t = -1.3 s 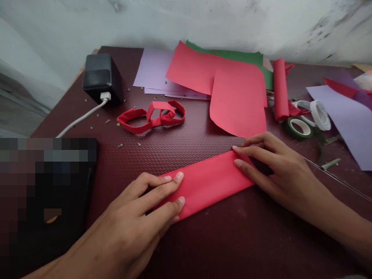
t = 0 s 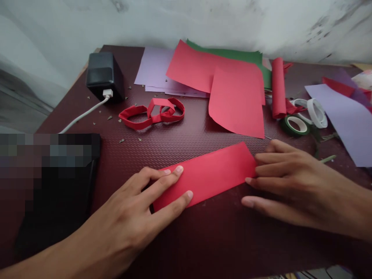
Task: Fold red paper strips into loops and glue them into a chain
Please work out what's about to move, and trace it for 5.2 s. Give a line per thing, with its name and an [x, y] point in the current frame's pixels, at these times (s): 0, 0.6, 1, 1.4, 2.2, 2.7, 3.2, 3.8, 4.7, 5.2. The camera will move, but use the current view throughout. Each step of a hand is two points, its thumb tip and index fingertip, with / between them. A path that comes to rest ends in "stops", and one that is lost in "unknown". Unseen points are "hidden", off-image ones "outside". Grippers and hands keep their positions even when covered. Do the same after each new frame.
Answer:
left hand: [160, 210]/[191, 196] [161, 209]/[198, 205] [142, 216]/[173, 219] [187, 252]/[190, 213] [170, 219]/[189, 205] [162, 203]/[186, 194] [164, 197]/[185, 178] [178, 206]/[188, 180] [194, 263]/[188, 184] [192, 261]/[188, 185]
right hand: [242, 198]/[267, 202] [230, 178]/[214, 157] [250, 174]/[233, 146] [252, 175]/[233, 149] [226, 187]/[217, 188] [231, 179]/[233, 185] [223, 162]/[225, 166] [220, 159]/[223, 164] stops

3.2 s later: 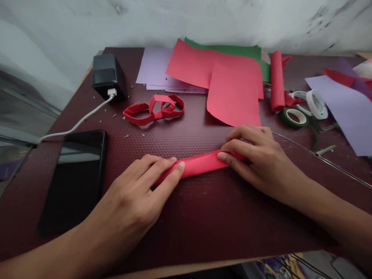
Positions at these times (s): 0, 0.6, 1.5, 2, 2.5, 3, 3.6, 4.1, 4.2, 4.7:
folded red paper strip: [199, 164] [199, 164] [199, 163] [199, 164] [198, 170] [212, 164] [202, 161] [200, 159] [200, 157] [203, 169]
left hand: [167, 186]/[186, 168] [180, 194]/[189, 170] [196, 244]/[189, 175] [194, 243]/[189, 176] [165, 196]/[184, 183] [163, 179]/[178, 172] [156, 173]/[170, 144] [166, 186]/[180, 183] [161, 184]/[179, 181] [162, 183]/[180, 174]
right hand: [221, 153]/[224, 158] [219, 151]/[222, 156] [219, 150]/[221, 155] [218, 150]/[221, 155] [227, 175]/[233, 183] [244, 142]/[236, 140] [265, 144]/[253, 144] [228, 172]/[222, 169] [227, 171]/[221, 165] [233, 161]/[228, 165]

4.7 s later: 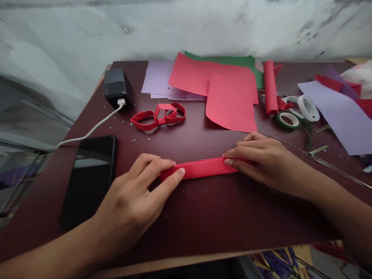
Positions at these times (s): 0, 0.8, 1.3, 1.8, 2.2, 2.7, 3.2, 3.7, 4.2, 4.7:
left hand: [166, 181]/[183, 173] [202, 239]/[197, 177] [204, 249]/[196, 177] [205, 251]/[196, 177] [206, 242]/[195, 176] [205, 239]/[194, 175] [210, 263]/[191, 178] [209, 251]/[193, 179] [208, 230]/[196, 176] [204, 228]/[196, 177]
right hand: [230, 161]/[226, 165] [225, 157]/[226, 162] [225, 155]/[230, 162] [225, 155]/[230, 162] [227, 156]/[230, 160] [229, 153]/[231, 159] [230, 155]/[231, 160] [230, 156]/[232, 160] [228, 157]/[229, 160] [214, 165]/[218, 167]

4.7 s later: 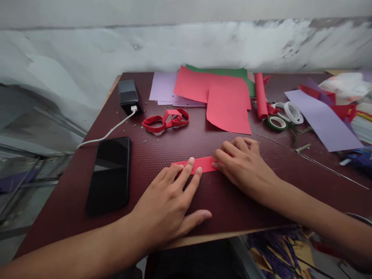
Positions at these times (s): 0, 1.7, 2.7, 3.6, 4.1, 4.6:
folded red paper strip: [208, 164] [205, 165] [207, 165] [200, 165] [205, 149] [203, 148]
left hand: [210, 212]/[200, 171] [192, 196]/[179, 185] [192, 188]/[181, 185] [188, 172]/[186, 171] [179, 150]/[179, 153] [177, 147]/[177, 151]

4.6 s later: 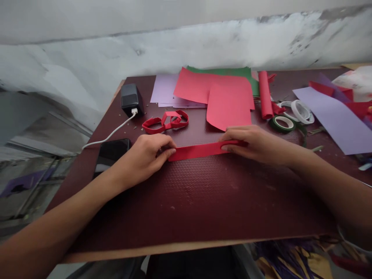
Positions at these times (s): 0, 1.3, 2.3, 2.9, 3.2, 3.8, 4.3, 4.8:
folded red paper strip: [201, 150] [203, 160] [207, 160] stops
left hand: [174, 149]/[175, 153] [188, 170]/[196, 170] [207, 202]/[199, 169] [217, 216]/[201, 171] [217, 215]/[199, 171] [216, 210]/[200, 169] [217, 214]/[201, 171] [217, 215]/[200, 170]
right hand: [224, 148]/[222, 149] [218, 161]/[222, 166] [219, 154]/[229, 160] stops

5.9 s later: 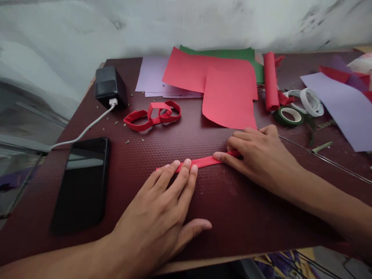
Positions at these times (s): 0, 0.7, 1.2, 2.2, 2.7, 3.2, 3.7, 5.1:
folded red paper strip: [201, 162] [203, 160] [204, 161] [199, 162] [197, 162] [197, 163] [196, 165] [192, 166]
left hand: [209, 218]/[196, 170] [208, 213]/[195, 169] [205, 209]/[196, 169] [203, 209]/[192, 168] [182, 200]/[167, 172] [200, 212]/[193, 180] [203, 217]/[193, 184] [182, 179]/[182, 179]
right hand: [215, 154]/[234, 157] [226, 149]/[248, 155] [238, 146]/[260, 148] [235, 151]/[254, 149] [240, 151]/[261, 146] [240, 152]/[251, 151] [213, 158]/[227, 157] [196, 166]/[202, 167]

